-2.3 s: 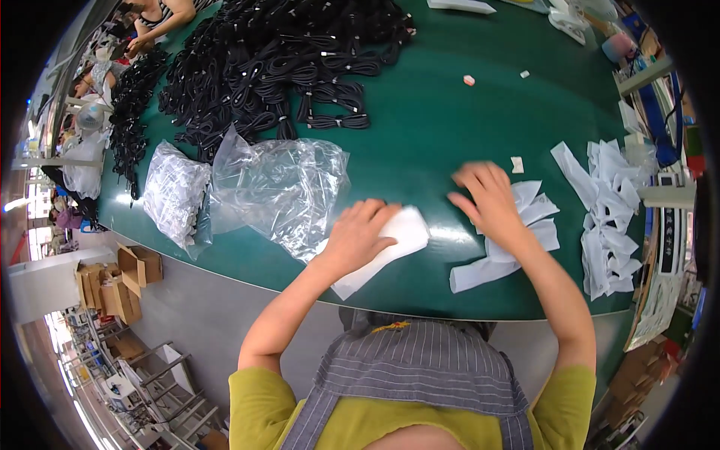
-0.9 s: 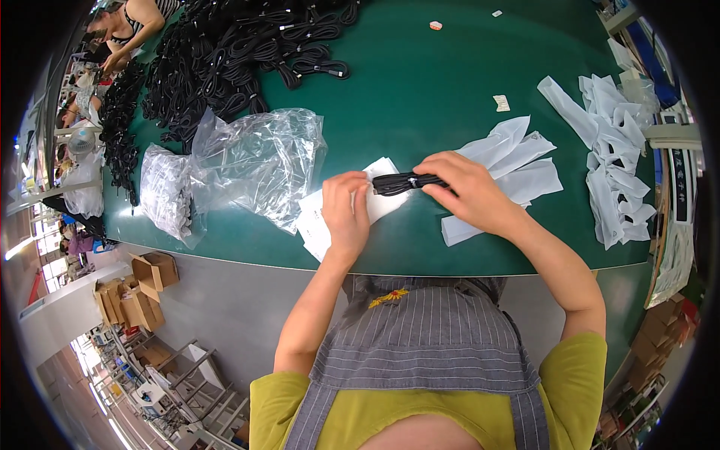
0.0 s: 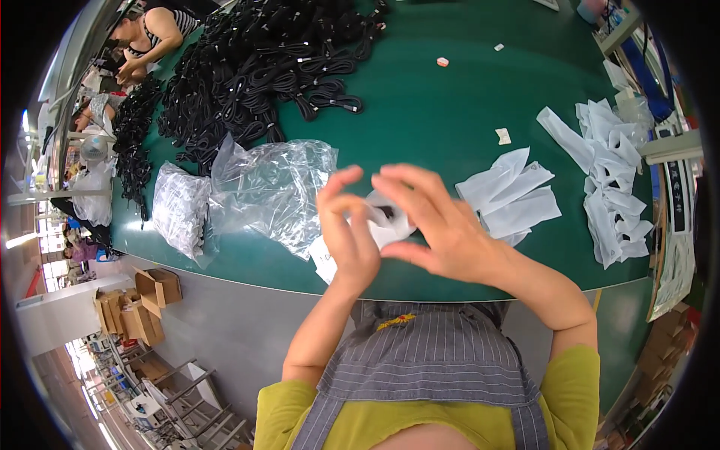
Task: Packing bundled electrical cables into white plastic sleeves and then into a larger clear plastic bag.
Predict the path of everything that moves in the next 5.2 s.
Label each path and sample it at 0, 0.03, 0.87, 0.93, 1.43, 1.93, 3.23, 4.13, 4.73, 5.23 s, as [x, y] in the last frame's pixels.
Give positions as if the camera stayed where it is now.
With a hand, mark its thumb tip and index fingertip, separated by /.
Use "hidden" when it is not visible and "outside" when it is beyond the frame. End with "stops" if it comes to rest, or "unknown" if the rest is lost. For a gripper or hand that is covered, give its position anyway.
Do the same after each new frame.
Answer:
white plastic sleeve: [371, 210] [370, 206] [421, 51] stops
bundled black cable: [335, 102] [335, 102] [339, 100] [347, 95] [415, 209] [396, 207] hidden hidden hidden hidden
white plastic sleeve: hidden hidden hidden hidden [352, 236] [355, 228] [423, 109] stops
bundled black cable: hidden hidden hidden hidden [319, 85] [319, 85] [317, 79] [426, 207] [419, 224] [421, 224]
white plastic sleeve: hidden hidden hidden hidden hidden hidden hidden [357, 237] [349, 225] [352, 216]
left hand: [348, 198]/[353, 198] [346, 194]/[351, 194] [393, 218]/[389, 214] [389, 217]/[385, 214] [380, 220]/[380, 217] [377, 220]/[377, 216] [358, 203]/[353, 199] [382, 220]/[381, 215] [375, 231]/[377, 227] [373, 230]/[373, 225]
right hand: [394, 244]/[388, 168] [390, 234]/[384, 162] [357, 103]/[361, 90] [364, 102]/[368, 89] [442, 214]/[433, 194] [403, 241]/[394, 190] [340, 92]/[338, 75] [456, 209]/[454, 194] [445, 219]/[442, 212] [433, 231]/[425, 216]

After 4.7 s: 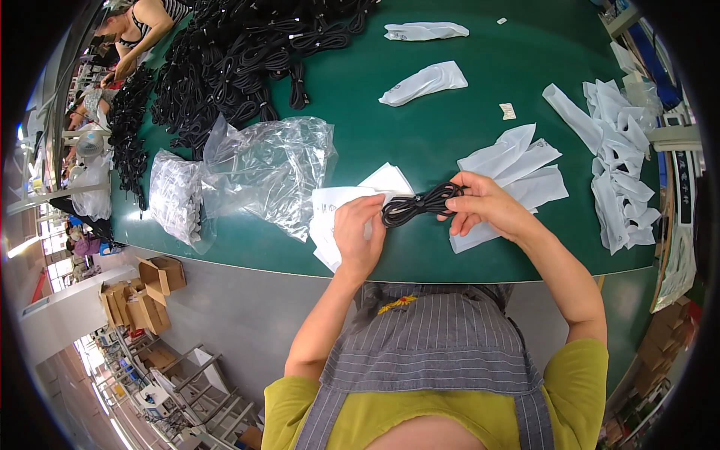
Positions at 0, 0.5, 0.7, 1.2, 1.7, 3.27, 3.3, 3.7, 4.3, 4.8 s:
white plastic sleeve: [349, 204] [351, 195] [348, 196] [352, 195] [383, 179] [406, 43] stops
bundled black cable: hidden hidden hidden hidden hidden [404, 113] [409, 125] [433, 168] [432, 169] [424, 177]
left hand: [376, 210]/[378, 206] [373, 209]/[373, 204] [375, 204]/[375, 201] [377, 206]/[375, 199] [388, 205]/[385, 200] [399, 184]/[395, 176] [397, 185]/[393, 178] [385, 193]/[381, 188] [390, 185]/[383, 182] [384, 198]/[380, 197]
right hand: [449, 198]/[446, 190] [436, 211]/[428, 194] [425, 217]/[423, 199] [422, 219]/[401, 196] [407, 215]/[402, 175] [419, 124]/[410, 95] [424, 137]/[415, 109] [451, 180]/[441, 157] [448, 181]/[439, 158] [442, 190]/[433, 170]

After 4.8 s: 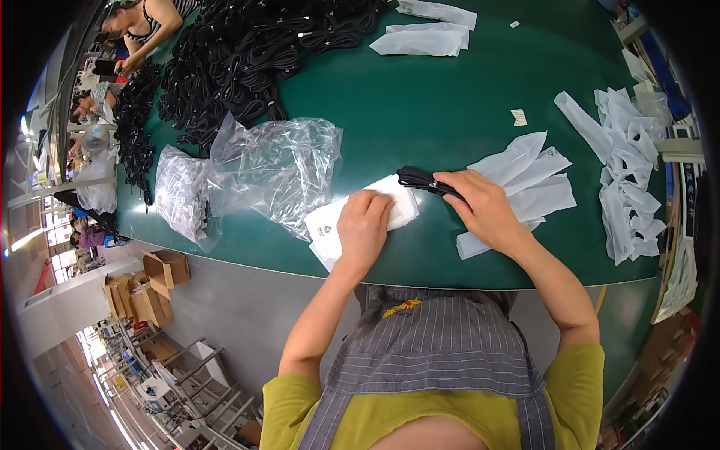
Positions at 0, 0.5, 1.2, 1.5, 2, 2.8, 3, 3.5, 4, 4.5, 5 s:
bundled black cable: [431, 182] [421, 195] [398, 198] [388, 151] hidden hidden hidden hidden hidden hidden hidden
white plastic sleeve: [358, 218] [350, 219] [374, 173] [359, 156] [407, 87] [421, 88] stops
bundled black cable: hidden hidden [330, 40] [330, 40] [330, 40] [421, 165] [427, 194] [415, 210] [415, 208] [411, 231] [402, 194]
white plastic sleeve: hidden hidden hidden hidden hidden hidden [354, 217] [347, 213] [345, 222] [339, 221] [332, 215]
left hand: [390, 202]/[387, 201] [376, 202]/[375, 200] [382, 198]/[376, 190] [371, 142]/[362, 134] [377, 195]/[376, 180] [398, 204]/[395, 196] [388, 207]/[388, 202] [381, 209]/[378, 203] [374, 215]/[373, 209] [382, 216]/[382, 211] [352, 210]/[346, 199]
right hand: [449, 196]/[441, 175] [440, 204]/[429, 184] [398, 219]/[386, 152] [375, 159]/[365, 122] [429, 56]/[423, 46] [433, 174]/[431, 156] [439, 205]/[435, 185] [430, 218]/[424, 200] [423, 212]/[421, 197] [407, 240]/[401, 225] [408, 195]/[411, 182]

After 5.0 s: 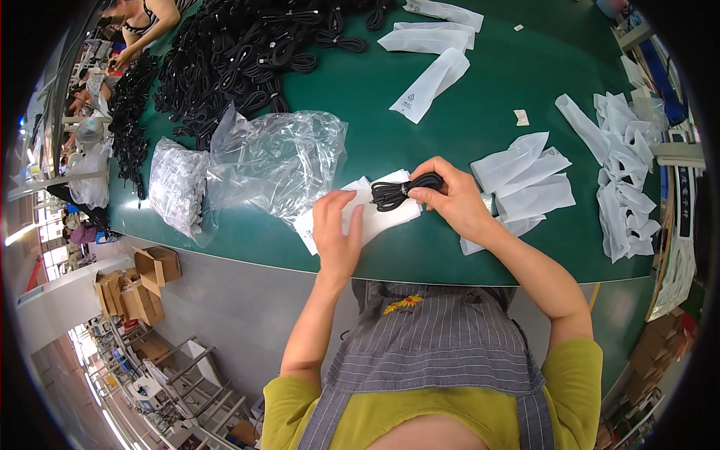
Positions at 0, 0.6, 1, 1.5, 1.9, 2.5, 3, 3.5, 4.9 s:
bundled black cable: [406, 189] [414, 176] [416, 210] [412, 210] [407, 205] [387, 216] [419, 174] hidden hidden
white plastic sleeve: [335, 209] [343, 211] [344, 214] [346, 219] [347, 206] [353, 219] [397, 174] [428, 121] [414, 44]
bundled black cable: [342, 43] [342, 43] [342, 43] [342, 43] [342, 43] [342, 43] [342, 43] [342, 43] [434, 195]
left hand: [355, 205]/[350, 193] [365, 205]/[365, 200] [365, 206]/[365, 199] [372, 212]/[375, 206] [366, 211]/[366, 204] [364, 211]/[366, 206] [382, 157]/[382, 153] [391, 146]/[388, 137] [385, 202]/[384, 198]
right hand: [413, 190]/[416, 177] [421, 182]/[425, 169] [425, 220]/[427, 202] [421, 214]/[422, 201] [416, 212]/[417, 199] [397, 224]/[398, 206] [415, 207]/[415, 136] [448, 112]/[451, 105] [455, 203]/[452, 184]

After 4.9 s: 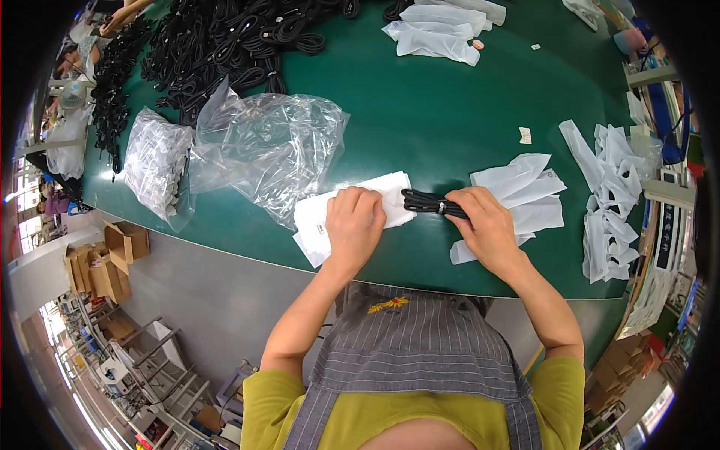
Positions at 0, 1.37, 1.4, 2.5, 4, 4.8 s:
bundled black cable: [436, 205] [417, 206] [417, 212] [412, 194] hidden hidden
white plastic sleeve: [349, 207] [351, 182] [349, 184] [356, 176] [404, 144] [457, 64]
left hand: [377, 201]/[378, 198] [369, 198]/[372, 194] [367, 196]/[369, 192] [364, 186]/[359, 173] [402, 161]/[406, 147] [384, 212]/[388, 199]
right hand: [451, 212]/[451, 193] [411, 213]/[420, 200] [410, 219]/[420, 205] [411, 207]/[417, 185] [407, 164]/[411, 125] [337, 46]/[338, 31]

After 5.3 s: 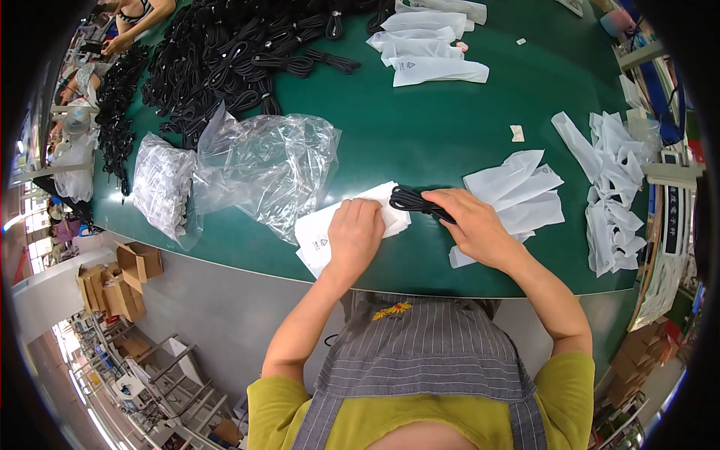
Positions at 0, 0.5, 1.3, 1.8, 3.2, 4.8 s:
bundled black cable: [423, 205] [406, 218] [403, 217] [418, 209] hidden hidden
white plastic sleeve: [349, 223] [336, 220] [326, 205] [342, 194] [417, 61] [417, 61]
bundled black cable: [333, 61] [333, 61] [333, 61] [333, 61] [338, 67] [423, 218]
white plastic sleeve: hidden hidden hidden hidden [355, 228] [351, 200]
left hand: [375, 209]/[377, 205] [370, 212]/[373, 206] [353, 209]/[359, 203] [371, 205]/[377, 199] [392, 227]/[394, 218] [376, 218]/[381, 212]
right hand: [446, 217]/[428, 189] [444, 225]/[414, 212] [419, 234]/[402, 206] [420, 222]/[414, 199] [365, 60]/[368, 54] [420, 227]/[419, 207]

